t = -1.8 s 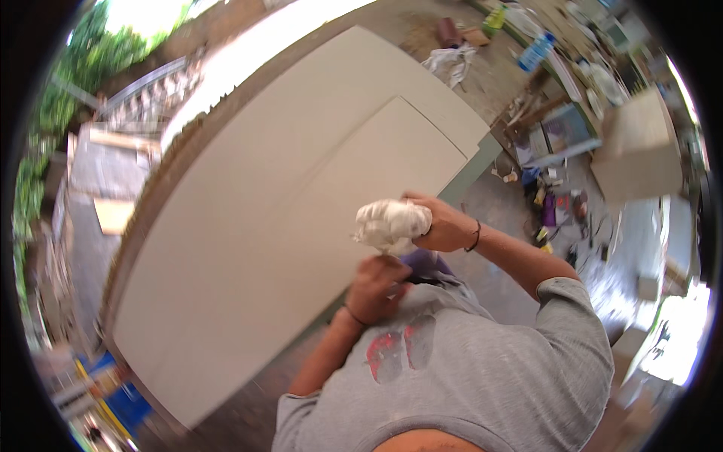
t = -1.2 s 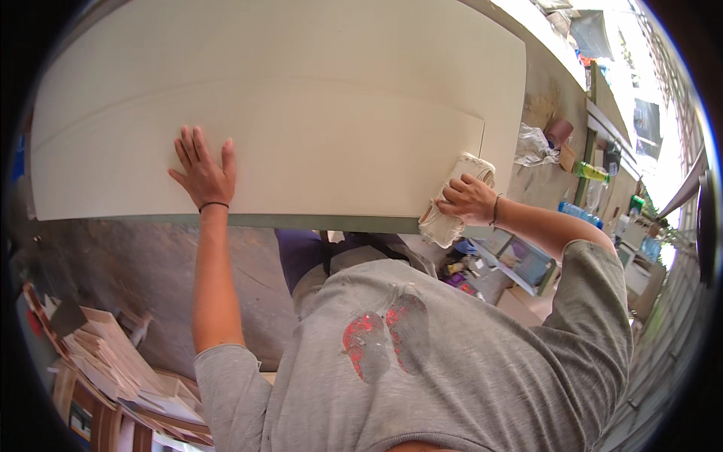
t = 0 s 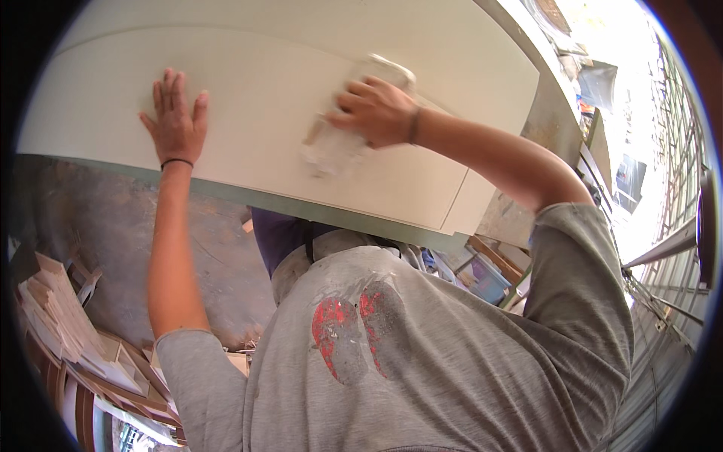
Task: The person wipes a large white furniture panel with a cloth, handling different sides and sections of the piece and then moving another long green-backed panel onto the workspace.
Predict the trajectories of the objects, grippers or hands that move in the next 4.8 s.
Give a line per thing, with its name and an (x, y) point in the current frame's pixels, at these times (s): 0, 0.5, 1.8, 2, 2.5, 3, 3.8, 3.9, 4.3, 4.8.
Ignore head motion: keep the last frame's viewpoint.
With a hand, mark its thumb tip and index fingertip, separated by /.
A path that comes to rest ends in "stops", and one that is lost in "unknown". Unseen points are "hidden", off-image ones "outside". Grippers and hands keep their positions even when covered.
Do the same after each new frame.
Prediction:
white cloth-wrapped block: (357, 115) (429, 176) (341, 124) (246, 84) (89, 71) (67, 87) (82, 91) (71, 91) hidden hidden
left hand: (203, 93)/(182, 71) (134, 116)/(114, 109) (75, 118)/(68, 145) (74, 126)/(68, 152) (69, 144)/(78, 150) (60, 148)/(70, 147) (53, 136)/(61, 131) stops
right hand: (359, 132)/(336, 120) (431, 186)/(412, 177) (345, 139)/(320, 120) (255, 98)/(227, 89) (101, 70)/(83, 81) (71, 92)/(60, 99) (88, 94)/(77, 101) (77, 94)/(66, 102) unknown

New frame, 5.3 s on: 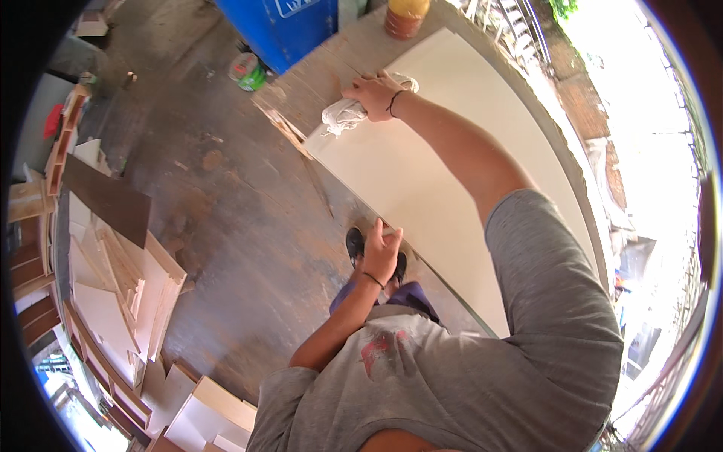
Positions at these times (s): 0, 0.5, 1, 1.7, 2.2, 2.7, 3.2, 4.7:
white cloth-wrapped block: (367, 103) (313, 76) stops
long white laminated panel: (429, 209) (429, 209) (462, 243) (553, 252) (506, 230) (542, 189) (541, 181) (469, 248)
left hand: (400, 231)/(392, 223) (409, 226)/(395, 215) (393, 220)/(383, 218) (415, 239)/(403, 227) (430, 226)/(431, 221) (501, 267)/(479, 223) (481, 254)/(453, 224) (428, 226)/(415, 193)
right hand: (370, 112)/(351, 102) (394, 133)/(401, 97) (489, 210)/(503, 201) (601, 186)/(595, 182) (559, 185)/(557, 182) (577, 179)/(568, 174) (569, 183)/(560, 181) (458, 221)/(479, 198)

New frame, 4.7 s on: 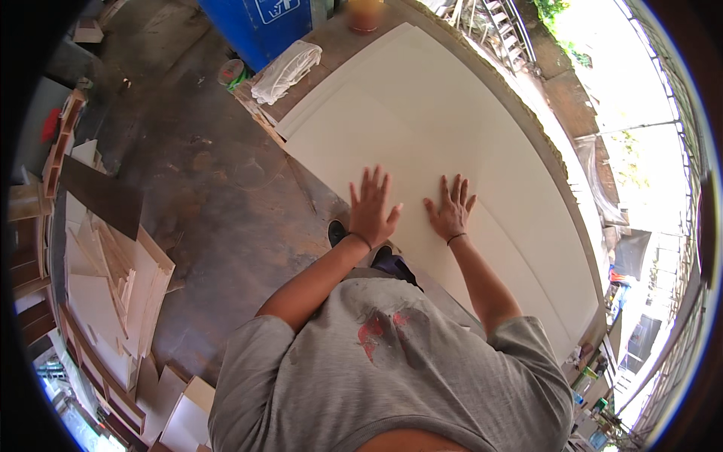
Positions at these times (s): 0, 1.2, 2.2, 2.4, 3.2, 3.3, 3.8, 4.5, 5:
long white laminated panel: (435, 220) (506, 241) stops
left hand: (393, 202)/(378, 170) (332, 360)/(342, 360) (323, 395)/(321, 393) (312, 414)/(313, 413) outside/(300, 450) outside outside outside (281, 424)/(277, 416)
right hand: (427, 200)/(446, 176) (367, 279)/(356, 259) (258, 306)/(259, 302) (217, 362)/(220, 361) outside outside outside outside outside

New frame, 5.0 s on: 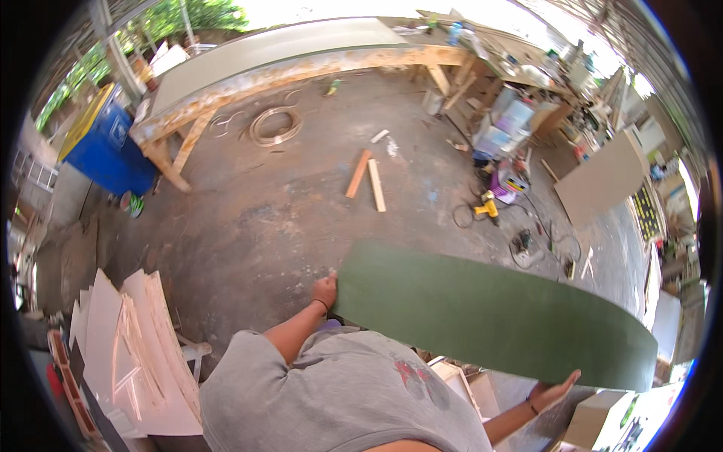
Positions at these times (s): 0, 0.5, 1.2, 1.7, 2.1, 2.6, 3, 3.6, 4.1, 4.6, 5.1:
long green-backed panel: (497, 316) (347, 151) (239, 66) (226, 68) stops
left hand: (334, 272)/(334, 284) (213, 263)/(220, 265) (135, 202)/(139, 210) (133, 129)/(132, 137) (155, 120)/(152, 126) (170, 129)/(162, 127) (195, 181)/(203, 199) (202, 189)/(218, 202) (162, 266)/(168, 276) (152, 252)/(157, 263) (121, 241)/(124, 256)
right hand: (578, 374)/(574, 359) (447, 144)/(436, 138) (290, 65)/(285, 67) (268, 79)/(266, 84) (267, 82)/(269, 89) (255, 133)/(265, 138) (257, 67)/(261, 62) (239, 100)/(235, 90) (243, 100)/(248, 83) (242, 100)/(250, 84) (227, 153)/(226, 148)

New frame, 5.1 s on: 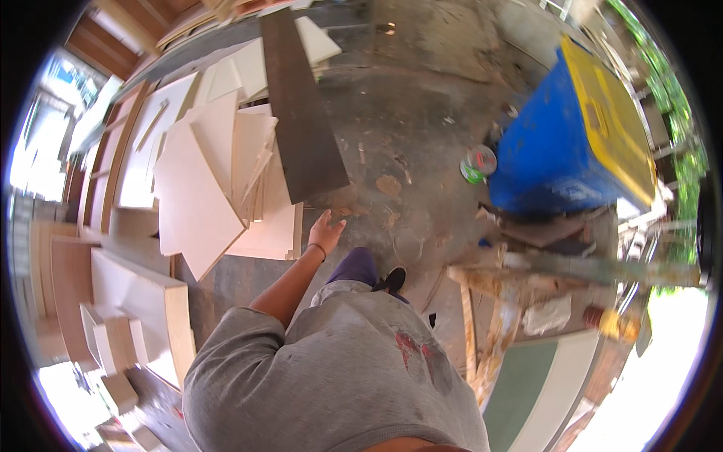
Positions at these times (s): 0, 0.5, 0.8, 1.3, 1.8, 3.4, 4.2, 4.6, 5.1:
long white sheet with dark brown back: (300, 107) (301, 102) (296, 86) (312, 59) outside (383, 359) outside outside hidden
left hand: (347, 219)/(335, 210) (331, 197)/(337, 206) (327, 174)/(328, 174) (374, 49)/(355, 59) outside unknown
right hand: (444, 362)/(455, 359) (485, 257)/(487, 251) (464, 201)/(464, 188) (387, 71)/(384, 64) outside (392, 451)/(400, 448) unknown

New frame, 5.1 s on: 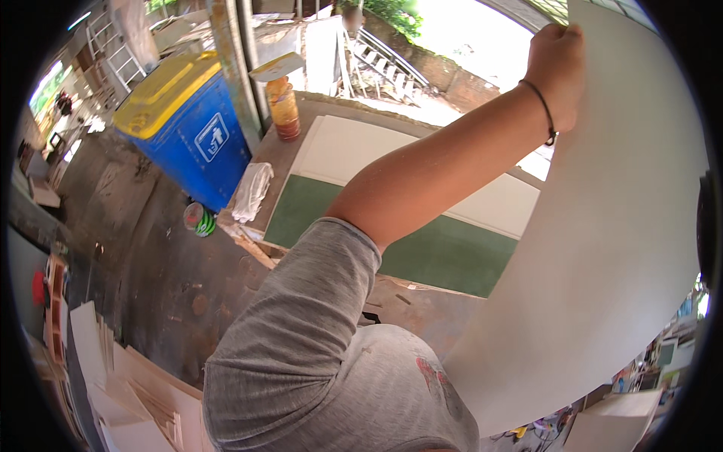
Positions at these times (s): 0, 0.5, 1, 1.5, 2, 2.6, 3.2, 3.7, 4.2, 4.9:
long white sheet with dark brown back: (599, 249) (580, 257) (483, 236) (417, 221) (406, 227) (403, 228) (402, 228) (398, 228) stops
left hand: (576, 39)/(585, 56) (492, 89)/(500, 86) (332, 234)/(330, 246) (298, 237)/(291, 241) (292, 241)/(284, 244) stops
right hand: (469, 420)/(473, 418) (539, 433)/(544, 434) (630, 311)/(636, 312) (614, 222)/(632, 221) (607, 195)/(622, 189) (604, 184)/(618, 178) (601, 183)/(615, 170) stops

